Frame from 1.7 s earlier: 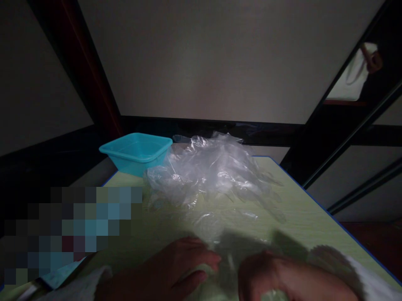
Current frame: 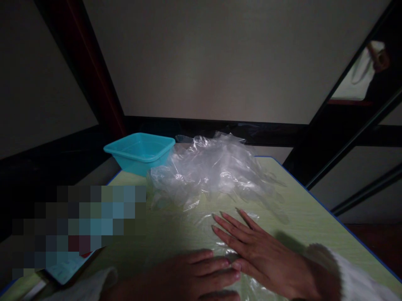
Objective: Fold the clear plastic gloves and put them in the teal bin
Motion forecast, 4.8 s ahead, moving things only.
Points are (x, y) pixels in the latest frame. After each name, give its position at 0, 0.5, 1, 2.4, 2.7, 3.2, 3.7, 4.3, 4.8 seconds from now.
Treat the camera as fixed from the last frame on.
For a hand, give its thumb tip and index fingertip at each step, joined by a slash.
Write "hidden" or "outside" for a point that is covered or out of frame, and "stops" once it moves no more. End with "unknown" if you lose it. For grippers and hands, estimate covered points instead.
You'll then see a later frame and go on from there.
clear plastic glove: (231, 258) (233, 257) (231, 260) (230, 258) (228, 257) (226, 255) (227, 259) (219, 264) (217, 264)
left hand: outside outside/(234, 291) (205, 275)/(215, 261) unknown
right hand: (230, 269)/(211, 231) (233, 252)/(214, 225) (243, 230)/(224, 221) (236, 254)/(216, 230) (238, 239)/(222, 231) (235, 250)/(219, 233) (230, 275)/(213, 241) (227, 296)/(208, 244) outside/(204, 246)

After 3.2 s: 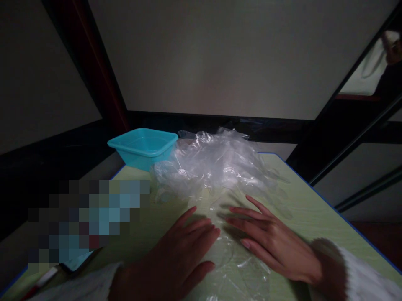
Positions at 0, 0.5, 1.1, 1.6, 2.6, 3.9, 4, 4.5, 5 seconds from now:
clear plastic glove: (230, 247) (230, 251) (223, 255) (221, 256) (220, 256) (219, 254) (218, 252) stops
left hand: (210, 264)/(221, 238) outside/(225, 293) (199, 226)/(204, 230) (197, 220)/(200, 204) (196, 213)/(194, 195) (191, 209)/(200, 212) (189, 206)/(198, 209) (189, 206)/(197, 204) (188, 206)/(198, 204)
right hand: (239, 243)/(222, 226) (233, 266)/(217, 234) (231, 286)/(211, 237) (230, 293)/(208, 239) (226, 244)/(216, 219) (222, 227)/(212, 204) (221, 223)/(211, 200) (239, 204)/(238, 200) (239, 204)/(238, 208)

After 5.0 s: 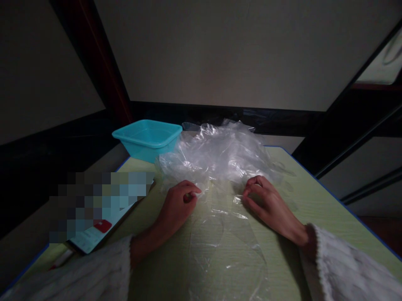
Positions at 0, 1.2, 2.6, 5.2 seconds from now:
left hand: (194, 196)/(203, 195) (212, 217)/(223, 204) (219, 244)/(229, 221) (209, 213)/(213, 215)
right hand: (245, 195)/(243, 199) (236, 205)/(235, 206) (235, 212)/(233, 203) unknown

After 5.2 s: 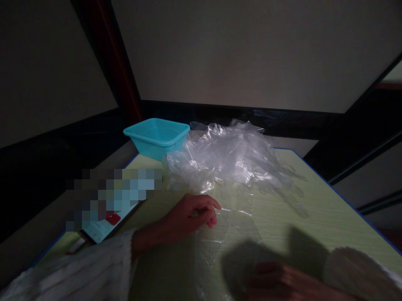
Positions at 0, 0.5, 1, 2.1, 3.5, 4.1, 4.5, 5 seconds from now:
clear plastic glove: (227, 241) (230, 241) (231, 233) (232, 219) (228, 214) stops
left hand: (214, 213)/(219, 216) (217, 228)/(225, 228) (216, 205)/(221, 239) (215, 204)/(209, 223) (216, 208)/(207, 210) (207, 222)/(210, 208) (199, 225)/(209, 194) (193, 221)/(202, 184)

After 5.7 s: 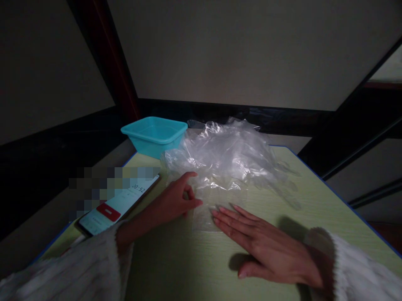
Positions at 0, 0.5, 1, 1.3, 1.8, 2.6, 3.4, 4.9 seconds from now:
clear plastic glove: (221, 209) (224, 218) (224, 239) (226, 241) (225, 243) (226, 244) (225, 244) (228, 240)
left hand: (201, 202)/(199, 178) (198, 189)/(197, 178) (197, 190)/(201, 182) (197, 196)/(201, 194) (195, 203)/(197, 208) (194, 207)/(195, 210) (195, 208)/(194, 210) (197, 202)/(201, 201)
right hand: (235, 285)/(213, 222) outside/(213, 238) outside/(219, 267) (248, 211)/(248, 221) (247, 207)/(251, 215) (249, 211)/(252, 217) (247, 208)/(251, 217) (245, 206)/(247, 212)

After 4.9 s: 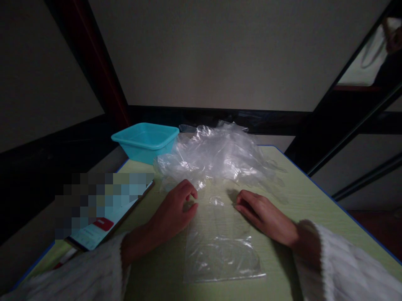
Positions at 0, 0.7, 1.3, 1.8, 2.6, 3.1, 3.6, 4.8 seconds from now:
clear plastic glove: (222, 239) (219, 236) (218, 236) (218, 237) (221, 240) (223, 241) (223, 242) (235, 238)
left hand: (191, 205)/(195, 204) outside/(261, 277) outside/(254, 287) (220, 296)/(248, 280) (222, 286)/(230, 259) (214, 297)/(205, 272) outside/(208, 271) (195, 215)/(194, 227)
right hand: (236, 204)/(239, 211) (235, 206)/(236, 210) (252, 263)/(267, 255) (253, 289)/(259, 253) (251, 298)/(260, 263) (241, 284)/(244, 282) (250, 262)/(253, 275) (270, 206)/(270, 213)

